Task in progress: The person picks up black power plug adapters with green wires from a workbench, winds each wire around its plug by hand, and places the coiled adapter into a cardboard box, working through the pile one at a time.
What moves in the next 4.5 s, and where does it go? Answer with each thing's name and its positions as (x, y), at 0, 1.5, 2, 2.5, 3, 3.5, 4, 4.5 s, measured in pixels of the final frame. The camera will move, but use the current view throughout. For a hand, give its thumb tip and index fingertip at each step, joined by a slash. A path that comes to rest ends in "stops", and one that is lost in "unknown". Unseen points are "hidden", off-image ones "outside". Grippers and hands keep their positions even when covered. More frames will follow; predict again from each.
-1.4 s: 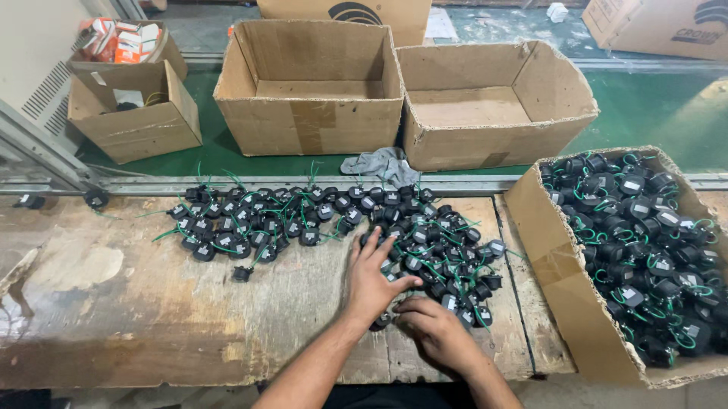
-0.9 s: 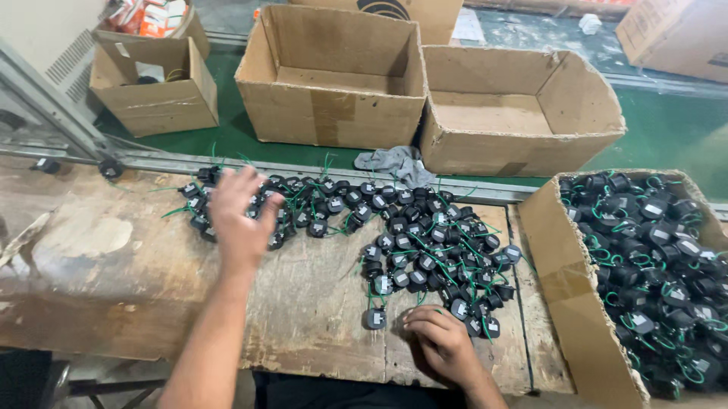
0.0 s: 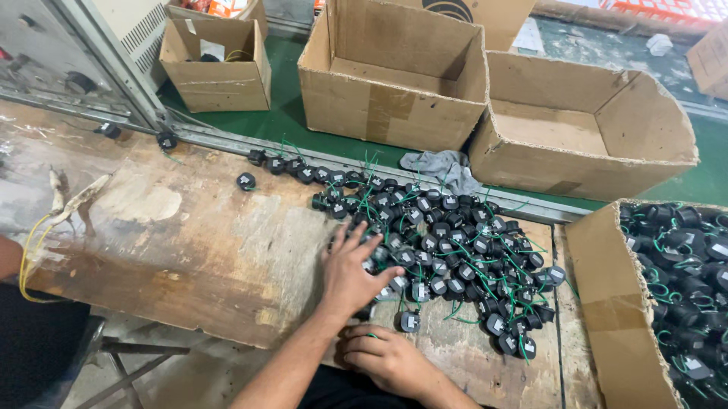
pile of black adapters with green wires: (421, 250) (422, 240) (422, 240) (434, 250) (486, 283) stops
black adapter with green wire: (166, 140) (175, 123) hidden hidden hidden hidden hidden hidden
black adapter with green wire: hidden hidden hidden hidden (316, 276) (322, 295) stops
left hand: (401, 273)/(378, 239) (169, 92)/(151, 90) (297, 169)/(293, 136) (351, 251)/(340, 216) (344, 270)/(335, 252) (308, 297)/(301, 281) (309, 291)/(329, 271) (294, 286)/(313, 277)
right hand: (360, 370)/(347, 358) (345, 327)/(336, 319) (353, 345)/(340, 333) (363, 365)/(345, 359) (384, 380)/(373, 375) (416, 392)/(411, 388) (420, 396)/(415, 392) (405, 393)/(399, 388)

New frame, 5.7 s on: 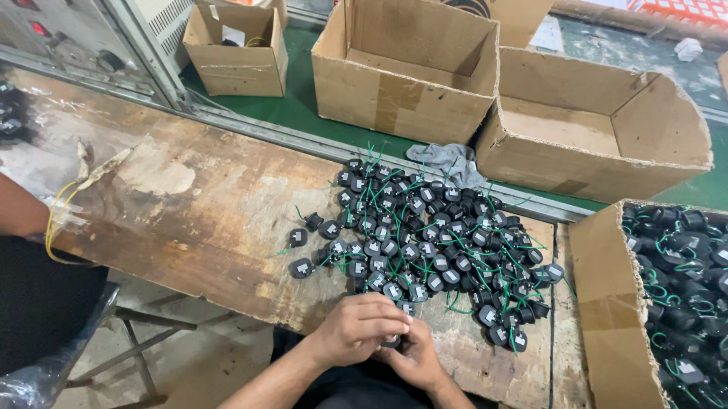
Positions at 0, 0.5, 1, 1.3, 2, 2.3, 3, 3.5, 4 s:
black adapter with green wire: (390, 339) (379, 338) (481, 279) hidden hidden hidden hidden hidden hidden
black adapter with green wire: (300, 268) (300, 268) (312, 276) (319, 274) (372, 249) (422, 225) (393, 202) (445, 182) (462, 189)
left hand: (391, 331)/(401, 325) (374, 333)/(366, 320) (324, 270)/(321, 253) (330, 268)/(325, 251) (401, 268)/(389, 255) (425, 202)/(439, 198) (405, 200)/(389, 181) (310, 172)/(309, 149) (324, 146)/(324, 144)
right hand: (380, 347)/(384, 328) (372, 336)/(371, 321) (469, 285)/(456, 271) (516, 342)/(485, 325) (435, 286)/(434, 233) (418, 242)/(423, 207) (394, 210)/(406, 183) (425, 191)/(453, 165) (435, 187)/(467, 180)

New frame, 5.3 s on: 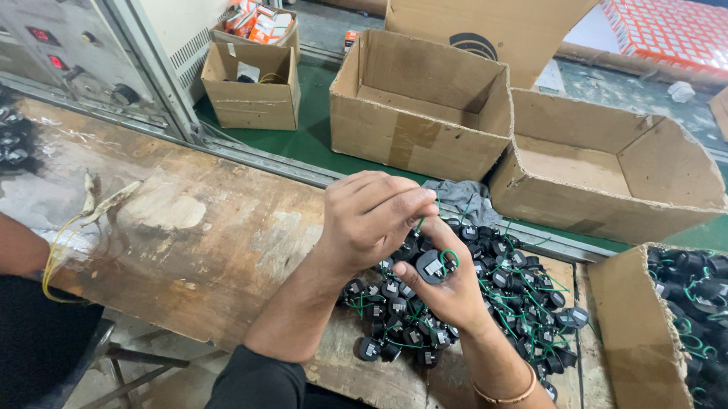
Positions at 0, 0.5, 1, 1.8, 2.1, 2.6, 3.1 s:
black adapter with green wire: (432, 267) (465, 265) (449, 270) (552, 284) (696, 332) outside outside
black adapter with green wire: hidden (436, 241) (426, 250) (526, 250) (681, 289) outside outside
black adapter with green wire: (315, 283) (315, 283) (315, 283) (315, 283) (315, 283) (309, 288) (322, 270)
black adapter with green wire: hidden hidden hidden hidden (632, 276) (689, 298) (702, 297)
left hand: (428, 209)/(428, 193) (420, 215)/(430, 202) (439, 243)/(427, 218) (349, 229)/(340, 210) (347, 246)/(337, 231) (324, 285)/(322, 279) (331, 261)/(336, 254)
right hand: (392, 267)/(408, 227) (419, 264)/(431, 230) (416, 261)/(426, 228) (500, 259)/(524, 243) (642, 295)/(673, 272) outside outside

